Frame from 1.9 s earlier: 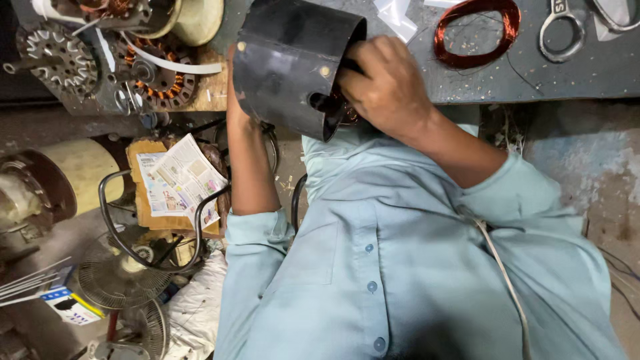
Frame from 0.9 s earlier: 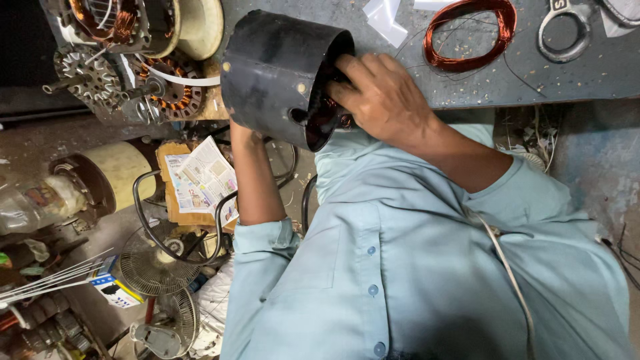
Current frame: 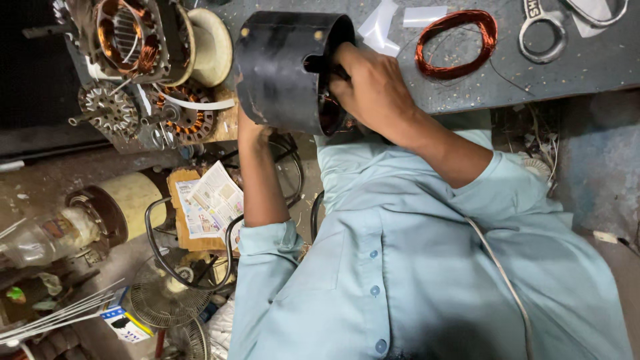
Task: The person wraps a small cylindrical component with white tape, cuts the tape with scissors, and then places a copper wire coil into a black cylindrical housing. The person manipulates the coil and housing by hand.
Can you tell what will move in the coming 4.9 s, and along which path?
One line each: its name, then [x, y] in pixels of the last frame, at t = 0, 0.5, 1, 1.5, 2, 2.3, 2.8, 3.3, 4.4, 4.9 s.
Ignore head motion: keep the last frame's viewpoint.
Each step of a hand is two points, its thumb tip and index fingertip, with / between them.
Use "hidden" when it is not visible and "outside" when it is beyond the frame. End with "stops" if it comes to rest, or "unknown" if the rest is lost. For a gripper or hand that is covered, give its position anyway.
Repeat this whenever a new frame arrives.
black cylindrical motor housing: [293, 72] [288, 93] [288, 56] [298, 115] [302, 102] [303, 101] [300, 101] [299, 100] [301, 106] [296, 102]
left hand: [275, 85]/[256, 62] [273, 92]/[250, 70] [283, 87]/[246, 47] [276, 106]/[271, 90] stops
right hand: [335, 79]/[342, 66] [335, 87]/[340, 75] [327, 80]/[329, 70] [355, 117]/[351, 101] [353, 110]/[347, 99] [358, 105]/[356, 97] [357, 113]/[358, 97] [345, 116]/[344, 112] [465, 164]/[462, 158] [359, 110]/[351, 100]

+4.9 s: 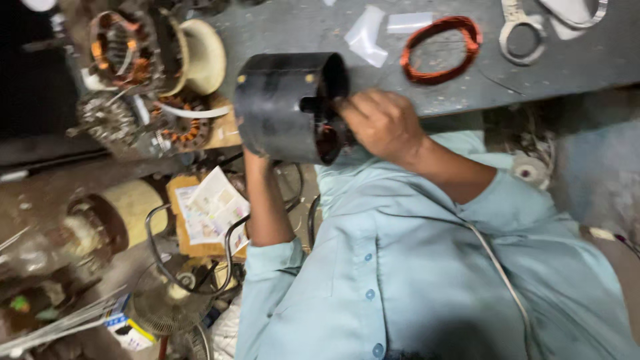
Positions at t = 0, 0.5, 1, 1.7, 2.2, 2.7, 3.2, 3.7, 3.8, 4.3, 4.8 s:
black cylindrical motor housing: [291, 107] [288, 106] [299, 111] [291, 120] [293, 111] [286, 118] [284, 119] [284, 123] [285, 127] [285, 125] [282, 122]
left hand: [270, 110]/[268, 97] [270, 108]/[269, 95] [273, 110]/[272, 97] [270, 116]/[269, 102] [278, 121]/[278, 107] [272, 130]/[272, 116] [261, 115]/[260, 97] [262, 114]/[261, 95] [269, 120]/[269, 102] [270, 127]/[271, 110] [265, 119]/[265, 101]
right hand: [349, 114]/[341, 104] [345, 125]/[350, 117] [440, 167]/[446, 165] [334, 118]/[337, 112] [332, 113]/[333, 102] [335, 114]/[330, 102] [331, 116]/[329, 103] [329, 119]/[326, 108] [328, 117]/[325, 106] [333, 117]/[331, 110] [332, 121]/[327, 108]

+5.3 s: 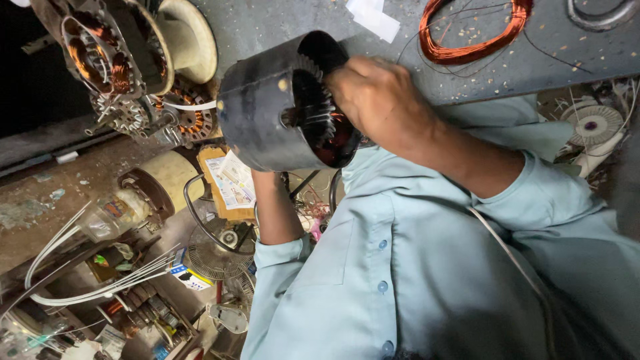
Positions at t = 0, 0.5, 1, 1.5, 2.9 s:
black cylindrical motor housing: [286, 104] [290, 106] [312, 95] [303, 108] [277, 125]
left hand: [271, 97]/[269, 76] [272, 103]/[270, 84] [286, 102]/[285, 85] [285, 100]/[286, 84] [320, 120]/[275, 76]
right hand: [338, 91]/[339, 87] [343, 78]/[340, 70] [349, 76]/[340, 68] [363, 103]/[340, 93] unknown

